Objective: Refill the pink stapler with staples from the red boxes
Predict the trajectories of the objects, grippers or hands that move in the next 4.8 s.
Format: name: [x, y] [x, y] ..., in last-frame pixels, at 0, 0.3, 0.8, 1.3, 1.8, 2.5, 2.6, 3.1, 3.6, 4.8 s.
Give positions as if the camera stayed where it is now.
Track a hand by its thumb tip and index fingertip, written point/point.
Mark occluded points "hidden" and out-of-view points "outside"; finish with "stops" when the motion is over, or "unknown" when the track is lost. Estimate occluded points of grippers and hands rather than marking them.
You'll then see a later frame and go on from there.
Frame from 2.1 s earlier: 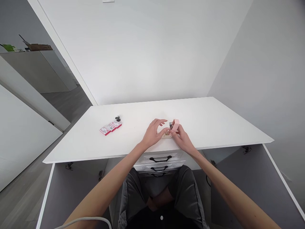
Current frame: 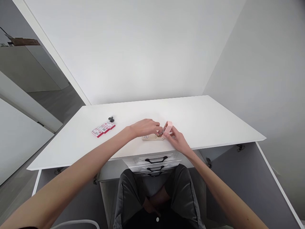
pink and cream stapler: [161, 133] [160, 136] [160, 136] [160, 134] [159, 127] [150, 121] [149, 120] [138, 120] [122, 118] [112, 107]
strip of metal staples: hidden hidden [159, 133] [140, 127] [133, 135] [132, 135] [131, 135] [131, 136] [129, 135] [124, 133]
left hand: [159, 134]/[159, 136] [161, 137]/[159, 139] [161, 133]/[159, 136] [139, 125]/[139, 129] [131, 133]/[132, 136] [130, 134]/[131, 136] [130, 134]/[131, 136] [129, 134]/[131, 137] [128, 133]/[129, 136] [122, 130]/[124, 134]
right hand: [165, 133]/[163, 129] [165, 135]/[162, 130] [164, 135]/[161, 132] [164, 133]/[162, 129] [162, 128]/[162, 125] [153, 123]/[153, 123] [151, 123]/[152, 123] [140, 126]/[139, 125] [131, 129]/[129, 118] [124, 134]/[125, 135]

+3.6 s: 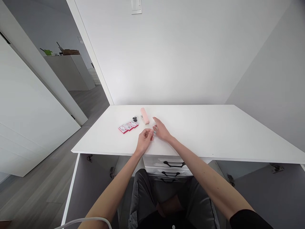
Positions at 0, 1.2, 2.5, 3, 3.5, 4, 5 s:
pink and cream stapler: [144, 116] [137, 106] stops
strip of metal staples: [154, 132] [149, 130] [171, 136] [173, 134] [176, 131] [178, 129] [177, 127]
red and white staple box: [133, 124] [133, 124] [148, 128] [168, 134] [172, 133] [168, 126] [170, 126]
left hand: [154, 130]/[154, 133] [149, 127]/[149, 130] [151, 133]/[147, 122] [173, 143]/[164, 126] [170, 128]/[169, 128] [164, 121]/[164, 123] [166, 121]/[166, 122]
right hand: [154, 127]/[152, 117] [150, 130]/[149, 132] [173, 136]/[171, 140] [173, 137]/[170, 138] [178, 133]/[176, 138] [179, 129]/[176, 133] [179, 127]/[176, 131]

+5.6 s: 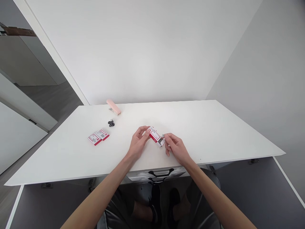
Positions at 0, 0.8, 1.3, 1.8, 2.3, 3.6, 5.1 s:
strip of metal staples: [163, 136] [160, 142] [161, 140] hidden hidden hidden hidden
red and white staple box: [155, 135] [154, 137] [154, 135] [156, 135] [157, 135] [159, 138] [117, 132]
left hand: [149, 130]/[149, 129] [149, 130]/[150, 130] [149, 130]/[150, 130] [149, 131]/[149, 127] [153, 133]/[156, 127] [161, 141]/[158, 136] [124, 133]/[115, 126]
right hand: [165, 135]/[162, 140] [161, 140]/[163, 146] [164, 137]/[162, 140] [164, 137]/[163, 135] [165, 137]/[164, 135] [169, 134]/[164, 136] [161, 142]/[159, 141]

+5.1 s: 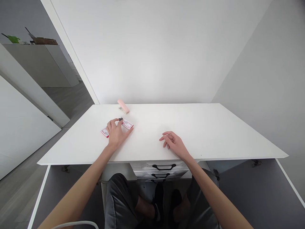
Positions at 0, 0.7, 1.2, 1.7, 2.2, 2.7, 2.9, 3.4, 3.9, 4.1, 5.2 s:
pink and cream stapler: [123, 106] [123, 106] [123, 106] [126, 108] [132, 105] [153, 112] [160, 116] [167, 128] [167, 129] [166, 129] [160, 131]
red and white staple box: [127, 125] [117, 127] stops
left hand: [132, 128]/[125, 121] [122, 129]/[113, 122] [126, 115]/[121, 109] [129, 108]/[129, 105] [131, 105]/[131, 105] [147, 108]/[148, 110] [154, 113]/[154, 114] [168, 126]/[168, 126] [167, 127]/[167, 127] [166, 128]/[166, 127] [156, 132]/[156, 128]
right hand: [164, 136]/[163, 136] [164, 136]/[162, 137] [164, 135]/[162, 138] [163, 134]/[161, 137] [163, 134]/[161, 137] [165, 133]/[164, 132] [165, 133]/[168, 126] [165, 134]/[163, 132] [165, 134]/[163, 131] [164, 134]/[163, 132] [163, 135]/[165, 131]

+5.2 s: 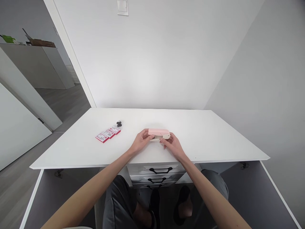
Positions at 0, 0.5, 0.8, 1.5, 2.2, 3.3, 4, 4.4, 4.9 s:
pink and cream stapler: [159, 134] [158, 136] [157, 133] [155, 124] [155, 123] [155, 125] [154, 125] [157, 124] [157, 124]
left hand: [155, 135]/[154, 132] [154, 136]/[153, 134] [155, 135]/[153, 132] [154, 126]/[151, 123] [154, 127]/[151, 122] [155, 129]/[153, 124] stops
right hand: [161, 139]/[163, 134] [160, 139]/[162, 133] [159, 136]/[160, 132] [157, 126]/[158, 125] [156, 127]/[158, 125] [154, 129]/[155, 127] [155, 127]/[157, 128] [158, 124]/[158, 124] [158, 123]/[159, 122]

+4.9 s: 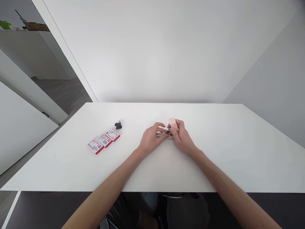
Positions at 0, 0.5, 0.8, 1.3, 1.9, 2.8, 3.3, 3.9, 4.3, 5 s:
red and white staple box: [113, 135] [113, 135] [113, 135] [113, 135] [113, 135] [112, 138] [144, 155] [186, 159] [190, 160] [176, 150]
left hand: [169, 135]/[165, 129] [169, 136]/[167, 130] [169, 136]/[167, 130] [169, 136]/[167, 131] [169, 137]/[167, 130] [117, 141]/[107, 132] [148, 167]/[138, 147] [194, 175]/[186, 150] [186, 162]/[180, 152] [174, 144]/[171, 140]
right hand: [171, 128]/[171, 125] [169, 130]/[169, 122] [172, 128]/[170, 121] [169, 130]/[170, 128] [176, 126]/[172, 123] [204, 141]/[196, 141] [196, 150]/[192, 150] [191, 163]/[183, 162] [196, 161]/[186, 164] [187, 160]/[181, 151]

